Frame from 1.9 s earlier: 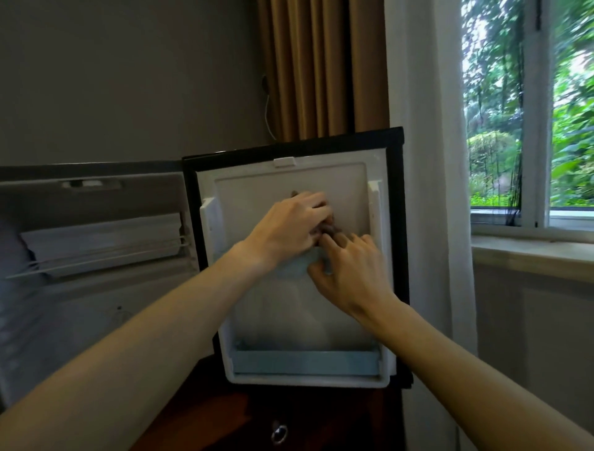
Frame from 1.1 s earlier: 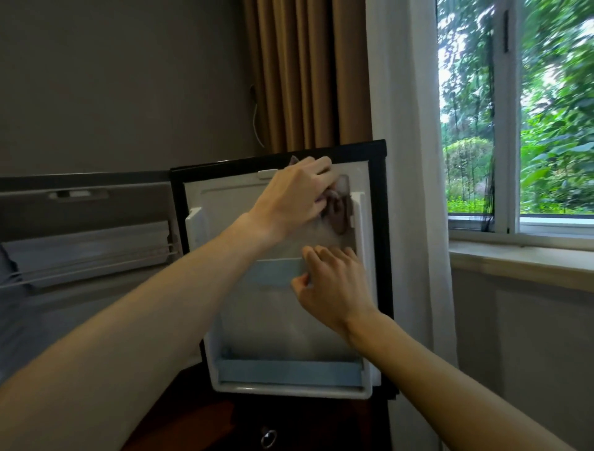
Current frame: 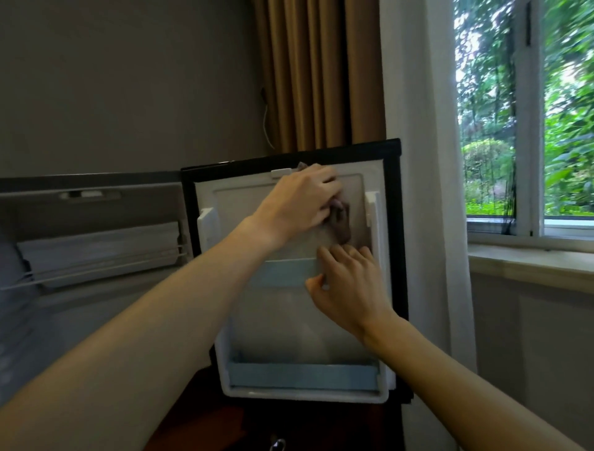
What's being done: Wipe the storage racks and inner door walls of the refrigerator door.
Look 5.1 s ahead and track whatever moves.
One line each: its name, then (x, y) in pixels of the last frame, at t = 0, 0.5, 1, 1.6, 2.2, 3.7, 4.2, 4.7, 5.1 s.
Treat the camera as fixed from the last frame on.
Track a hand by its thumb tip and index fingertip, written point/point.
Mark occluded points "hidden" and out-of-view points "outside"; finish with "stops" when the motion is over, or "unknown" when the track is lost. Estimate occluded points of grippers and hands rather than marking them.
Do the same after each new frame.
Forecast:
gray-brown cleaning cloth: (336, 214) (320, 227) (297, 239) (262, 245) (253, 244) (270, 229) (288, 214) (305, 222) (325, 236)
left hand: (328, 207)/(335, 197) (314, 226)/(323, 214) (289, 239)/(298, 227) (258, 247)/(268, 238) (245, 248)/(249, 241) (261, 222)/(264, 216) (276, 206)/(280, 200) (295, 214)/(299, 208) (320, 237)/(325, 231)
right hand: (321, 275)/(328, 272) (317, 273)/(322, 265) (314, 274)/(322, 265) (317, 274)/(324, 267) (319, 275)/(325, 268) (319, 272)/(326, 270) (317, 271)/(325, 266) (316, 273)/(322, 267) (318, 272)/(319, 264)

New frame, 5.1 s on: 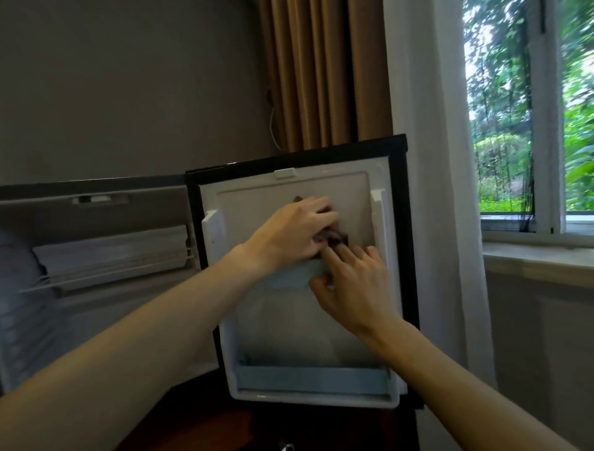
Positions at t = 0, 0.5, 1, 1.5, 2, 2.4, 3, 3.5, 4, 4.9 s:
gray-brown cleaning cloth: (330, 236) (344, 228) (362, 227) (332, 235) (288, 234) (263, 212) (247, 221) (252, 213) (272, 218) (331, 234)
left hand: (325, 238)/(330, 231) (339, 228)/(340, 220) (357, 227)/(363, 222) (327, 236)/(329, 226) (279, 229)/(280, 221) (255, 208)/(258, 200) (237, 214)/(237, 207) (243, 206)/(243, 196) (266, 211)/(266, 202) (331, 229)/(329, 222)

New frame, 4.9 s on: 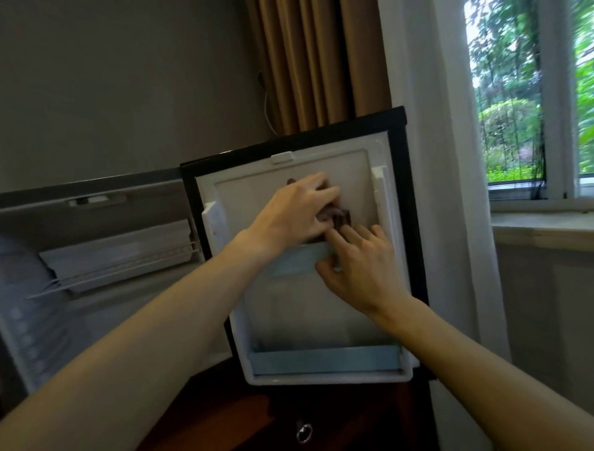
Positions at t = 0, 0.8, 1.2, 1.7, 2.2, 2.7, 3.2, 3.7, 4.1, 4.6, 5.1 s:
gray-brown cleaning cloth: (332, 217) (363, 208) (365, 190) (340, 209) (296, 219) (253, 227) (255, 227) (260, 224) (276, 199) (306, 195) (338, 203)
left hand: (332, 211)/(330, 205) (357, 206)/(365, 196) (357, 180)/(359, 172) (335, 207)/(340, 200) (287, 215)/(293, 207) (243, 219)/(245, 211) (248, 221)/(245, 214) (253, 217)/(252, 210) (265, 195)/(267, 185) (296, 185)/(299, 177) (331, 195)/(334, 186)

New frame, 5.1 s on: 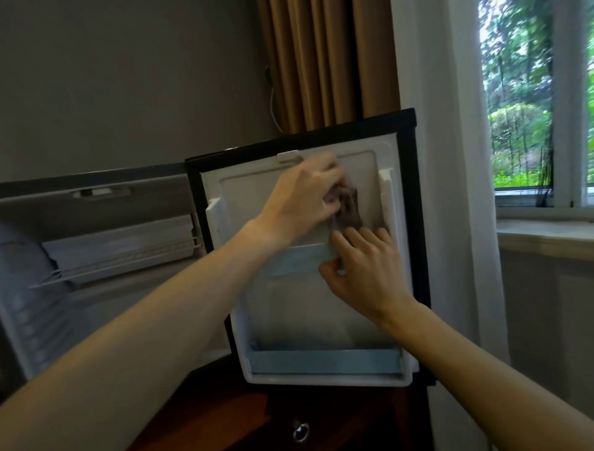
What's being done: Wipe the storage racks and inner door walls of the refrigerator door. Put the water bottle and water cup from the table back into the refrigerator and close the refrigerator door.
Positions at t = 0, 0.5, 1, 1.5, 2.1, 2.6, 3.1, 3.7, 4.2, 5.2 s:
gray-brown cleaning cloth: (343, 205) (366, 205) (340, 198) (284, 218) (252, 221) (245, 232) (136, 312) outside outside outside
left hand: (336, 196)/(340, 188) (356, 194)/(359, 189) (333, 187)/(337, 176) (277, 209)/(281, 202) (246, 215)/(247, 207) (241, 223)/(246, 216) (145, 279)/(147, 275) outside outside outside
right hand: (332, 257)/(336, 249) (334, 257)/(338, 255) (331, 260)/(335, 255) (331, 259)/(337, 252) (332, 260)/(339, 255) (334, 260)/(343, 255) (175, 307)/(194, 287) outside outside outside

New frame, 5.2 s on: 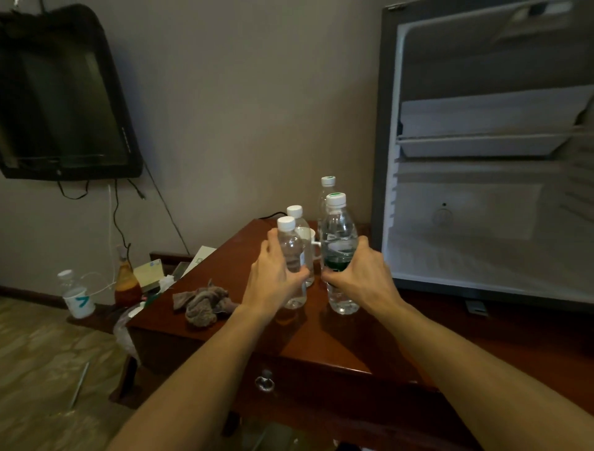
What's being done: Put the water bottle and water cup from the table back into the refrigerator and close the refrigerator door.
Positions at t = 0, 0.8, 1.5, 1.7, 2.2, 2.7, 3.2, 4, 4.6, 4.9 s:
tall green-label water bottle with plain white cap: (340, 255) (448, 200) (414, 187) stops
small clear water bottle: (291, 263) (425, 220) (432, 218) (445, 221) (466, 206) (457, 204) (456, 192) stops
small water bottle with pale blue label: (300, 237) (300, 237) (300, 237) (300, 237) (300, 237) (300, 237) (300, 237) (300, 237) (300, 243) (319, 260)
small water bottle with white calligraphy label: (356, 225) (356, 225) (356, 225) (356, 225) (356, 225) (356, 225) (356, 225) (330, 240) (357, 251) (405, 239)
left hand: (313, 269)/(285, 230) (430, 241)/(406, 192) (438, 239)/(415, 197) (449, 237)/(425, 195) (474, 215)/(451, 189) (471, 214)/(439, 186) (445, 250)/(431, 244) (292, 261)/(275, 239) (320, 251)/(294, 229) (333, 277)/(315, 244)
right hand: (315, 272)/(348, 245) (427, 225)/(451, 204) (397, 211)/(414, 200) (431, 219)/(451, 201) (510, 260)/(512, 234) (506, 258)/(510, 231) (467, 253)/(467, 228) (313, 248)/(338, 231) (342, 264)/(358, 237) (385, 252)/(403, 239)

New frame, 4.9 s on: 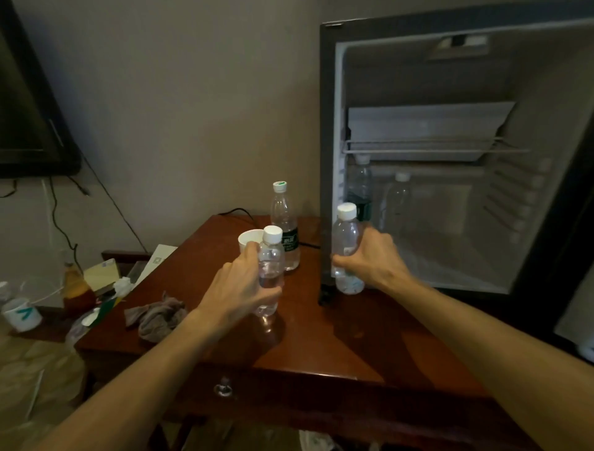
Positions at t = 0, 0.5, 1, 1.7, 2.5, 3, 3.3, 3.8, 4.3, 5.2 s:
small water bottle with pale blue label: (269, 272) (376, 241) (364, 215) stops
small water bottle with white calligraphy label: (348, 249) (434, 241) (404, 218) (395, 215) stops
tall green-label water bottle with green logo on cap: (284, 227) (284, 227) (284, 227) (284, 227) (284, 227) (283, 226) (283, 226) (284, 237) (437, 241) (432, 193)
white ceramic mug: (251, 245) (251, 245) (251, 245) (251, 245) (251, 245) (251, 245) (258, 251) (246, 268) (377, 270) (404, 246)
left hand: (284, 287)/(265, 255) (396, 251)/(367, 223) (381, 222)/(355, 205) (374, 243)/(361, 240) (251, 265)/(239, 252) (264, 255)/(249, 218) (276, 256)/(260, 237) (268, 281)/(248, 247) (404, 286)/(376, 238) (428, 258)/(407, 218)
right hand: (331, 261)/(348, 247) (413, 244)/(434, 230) (388, 226)/(405, 211) (385, 239)/(393, 229) (267, 242)/(294, 221) (268, 230)/(294, 211) (266, 230)/(291, 210) (260, 246)/(289, 218) (412, 242)/(437, 234) (414, 204)/(436, 182)

